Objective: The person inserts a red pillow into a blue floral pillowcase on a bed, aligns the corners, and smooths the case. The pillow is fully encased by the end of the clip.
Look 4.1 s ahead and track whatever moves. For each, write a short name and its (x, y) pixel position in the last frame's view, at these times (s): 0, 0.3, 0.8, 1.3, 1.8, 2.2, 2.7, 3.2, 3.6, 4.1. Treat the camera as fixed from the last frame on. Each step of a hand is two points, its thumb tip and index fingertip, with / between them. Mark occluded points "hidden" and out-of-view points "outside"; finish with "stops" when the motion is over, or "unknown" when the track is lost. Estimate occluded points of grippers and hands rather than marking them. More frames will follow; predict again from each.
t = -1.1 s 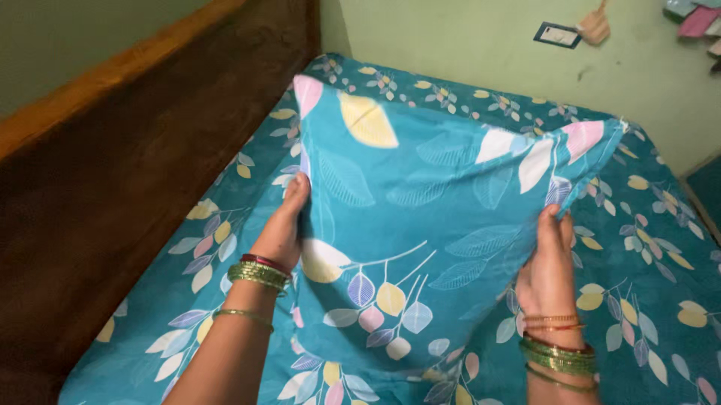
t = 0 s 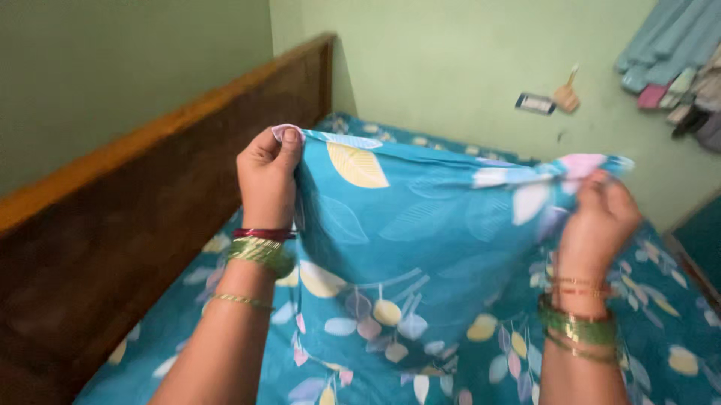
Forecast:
pillow in blue floral pillowcase: (415, 276) (411, 283) (419, 299) (424, 329) (453, 316) (452, 310) (403, 230) (316, 202) (280, 213) (347, 218)
left hand: (295, 139)/(302, 142) (304, 129)/(307, 131) (314, 139)/(313, 139) (360, 163)/(342, 157) (421, 289)/(404, 244) (423, 269)/(412, 255) (376, 181)/(368, 185) (196, 181)/(211, 172) (154, 222)/(175, 226) (223, 231)/(204, 235)
right hand: (583, 185)/(572, 209) (586, 177)/(585, 186) (601, 188)/(594, 204) (498, 184)/(495, 189) (492, 190)/(485, 188) (486, 198)/(485, 195) (464, 246)/(467, 247) (401, 234)/(376, 232) (357, 210)/(348, 206) (377, 207)/(379, 196)

